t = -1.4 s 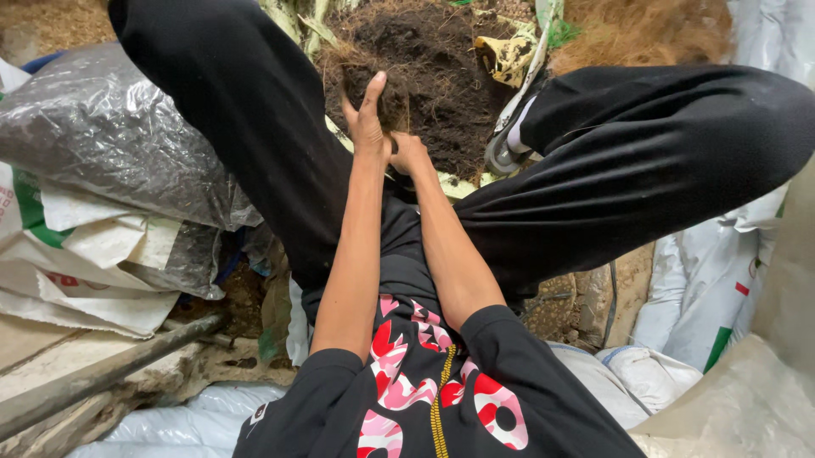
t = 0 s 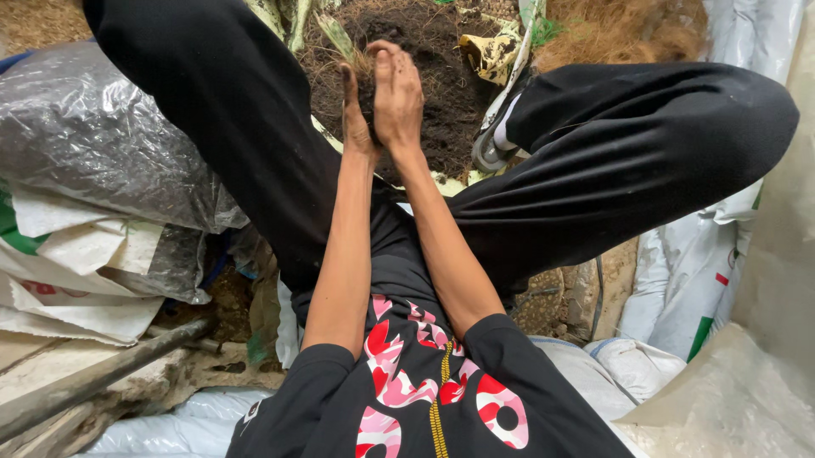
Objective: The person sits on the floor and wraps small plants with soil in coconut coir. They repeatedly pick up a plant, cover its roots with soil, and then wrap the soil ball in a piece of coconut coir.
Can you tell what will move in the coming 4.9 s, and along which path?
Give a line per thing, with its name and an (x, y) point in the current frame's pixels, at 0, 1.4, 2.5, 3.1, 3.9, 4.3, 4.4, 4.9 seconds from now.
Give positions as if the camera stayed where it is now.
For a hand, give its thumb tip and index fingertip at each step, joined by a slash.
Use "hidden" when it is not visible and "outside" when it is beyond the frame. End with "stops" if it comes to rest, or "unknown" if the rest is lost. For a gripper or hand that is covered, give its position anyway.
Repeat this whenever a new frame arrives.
small plant with soil ball: (362, 79) (358, 88) (373, 82) (367, 73) (380, 86) (379, 84) (372, 79) (356, 96)
left hand: (342, 78)/(362, 67) (342, 77)/(361, 69) (391, 77)/(385, 81) (350, 71)/(372, 80) (401, 72)/(388, 91) (401, 74)/(376, 78) (398, 76)/(363, 65) (365, 74)/(329, 90)
right hand: (383, 58)/(372, 53) (364, 72)/(359, 57) (395, 67)/(375, 48) (397, 66)/(369, 69) (405, 77)/(377, 75) (420, 69)/(373, 78) (424, 72)/(378, 69) (380, 128)/(409, 98)

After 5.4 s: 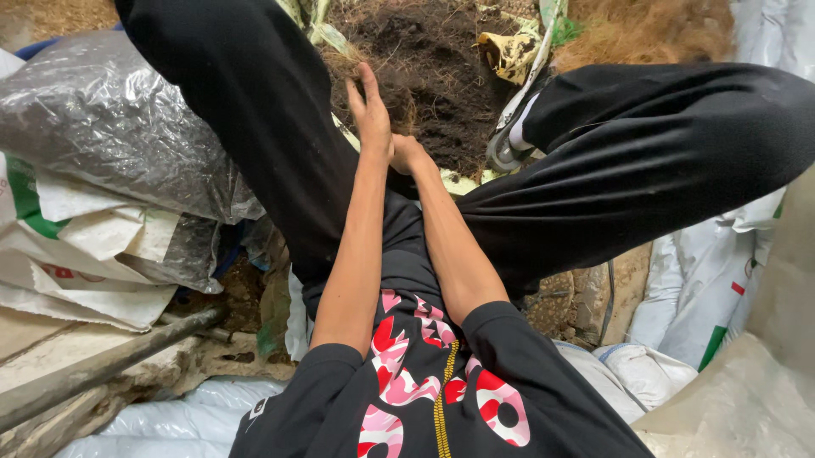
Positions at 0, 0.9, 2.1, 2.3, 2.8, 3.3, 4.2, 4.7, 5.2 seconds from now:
small plant with soil ball: (363, 84) (381, 78) (380, 81) (382, 81) (412, 80) (399, 78) (392, 78) (388, 100) (392, 100)
left hand: (363, 71)/(349, 77) (356, 77)/(367, 66) (394, 87)/(391, 75) (396, 80)/(396, 80) (409, 77)/(404, 70) (428, 72)/(416, 74) (409, 70)/(400, 63) (368, 79)/(372, 76) (374, 77)/(385, 74)
right hand: (381, 147)/(381, 134) (420, 47)/(410, 42) (420, 75)/(416, 47) (434, 71)/(415, 54) (437, 67)/(396, 72) (450, 64)/(407, 56) (428, 76)/(397, 77) (390, 119)/(419, 96) (389, 129)/(405, 113)

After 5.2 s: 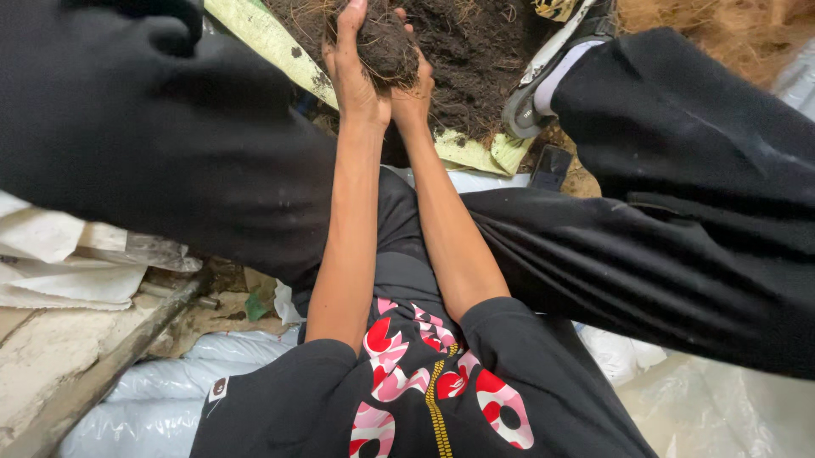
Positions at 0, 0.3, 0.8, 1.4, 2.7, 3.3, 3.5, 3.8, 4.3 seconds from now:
small plant with soil ball: (379, 45) (371, 34) (390, 11) (374, 28) (351, 12) (383, 26) (398, 41) (417, 46) (398, 28)
left hand: (352, 9)/outside (327, 3)/outside outside outside outside (422, 8)/(404, 18) (436, 25)/(418, 14) (455, 37)/(429, 25) (445, 32)/outside
right hand: (379, 59)/(401, 30) outside outside outside outside outside/(394, 19) outside (482, 2)/outside outside

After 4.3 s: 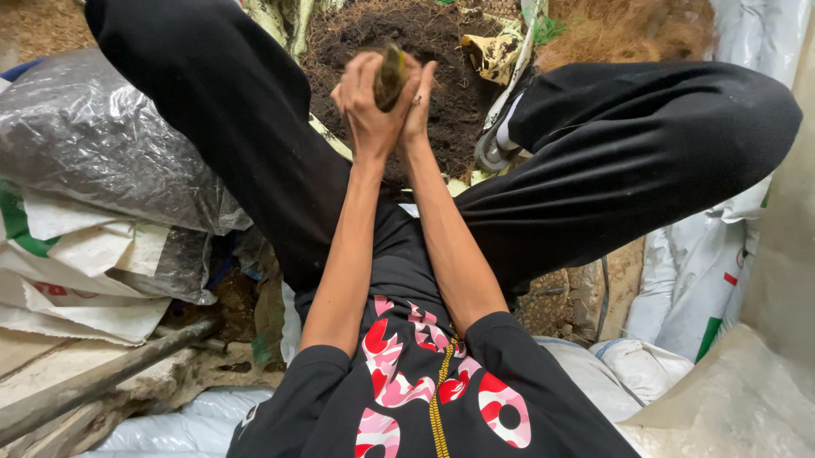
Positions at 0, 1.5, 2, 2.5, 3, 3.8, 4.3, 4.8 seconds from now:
small plant with soil ball: (388, 87) (364, 85) (358, 88) (380, 86) (371, 82) (385, 94) (387, 83) (383, 89)
left hand: (418, 80)/(386, 61) (354, 72)/(343, 68) (374, 78)/(345, 75) (361, 73)/(370, 71) (386, 81)/(385, 78) (402, 75)/(390, 94) (401, 75)/(385, 75) (404, 78)/(388, 82)
right hand: (436, 65)/(393, 52) (400, 55)/(390, 45) (387, 69)/(367, 59) (421, 61)/(380, 54) (403, 64)/(377, 58) (421, 65)/(388, 98) (415, 72)/(376, 82) (409, 79)/(377, 92)

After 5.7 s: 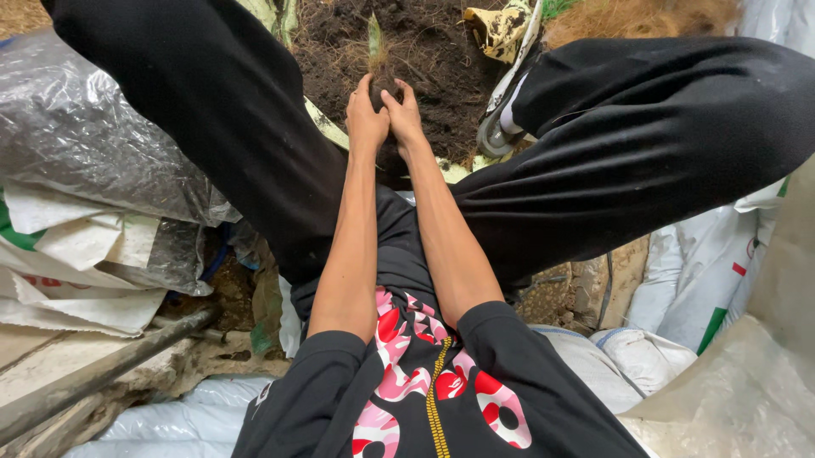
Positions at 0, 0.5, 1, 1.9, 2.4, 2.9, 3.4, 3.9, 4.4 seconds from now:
small plant with soil ball: (382, 84) (376, 102) stops
handful of brown coconut coir: hidden hidden (579, 84) (573, 46) (529, 56) (542, 66) (573, 35) (574, 41) (504, 59)
left hand: (385, 107)/(369, 73) (428, 42)/(415, 12) (520, 17)/outside outside/(559, 2) (513, 16)/(510, 8) (512, 12)/(506, 2) (568, 33)/(570, 12) (573, 23)/(568, 9) (500, 17)/(475, 14)
right hand: (384, 91)/(393, 80) (455, 25)/(478, 16) (640, 56)/(674, 79) (597, 20)/(601, 11) (613, 71)/(637, 76) (628, 75)/(633, 76) (604, 14)/outside (563, 51)/(568, 38) (560, 48)/(574, 42)

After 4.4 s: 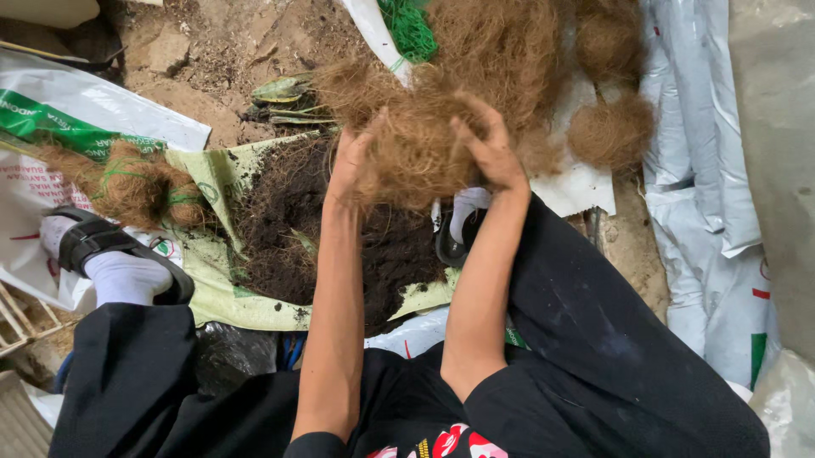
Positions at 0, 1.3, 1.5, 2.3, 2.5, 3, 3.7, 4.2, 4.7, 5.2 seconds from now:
handful of brown coconut coir: (407, 137) (128, 182) (165, 195) (286, 216) (291, 211) (263, 224) (280, 202) (288, 211) (292, 225) (271, 205)
left hand: (377, 124)/(351, 103) (109, 224)/(120, 185) (133, 232)/(139, 192) (209, 269)/(210, 216) (280, 236)/(260, 209) (256, 247)/(228, 239) (276, 237)/(220, 231) (263, 277)/(233, 234) (276, 251)/(259, 223) (254, 232)/(257, 232)
right hand: (459, 122)/(472, 92) (523, 67)/(519, 61) (498, 84)/(486, 89) (312, 195)/(303, 171) (298, 194)/(293, 169) (288, 234)/(286, 191) (310, 185)/(321, 135) (308, 188)/(305, 155) (289, 205)/(292, 169) (305, 182)/(303, 163)

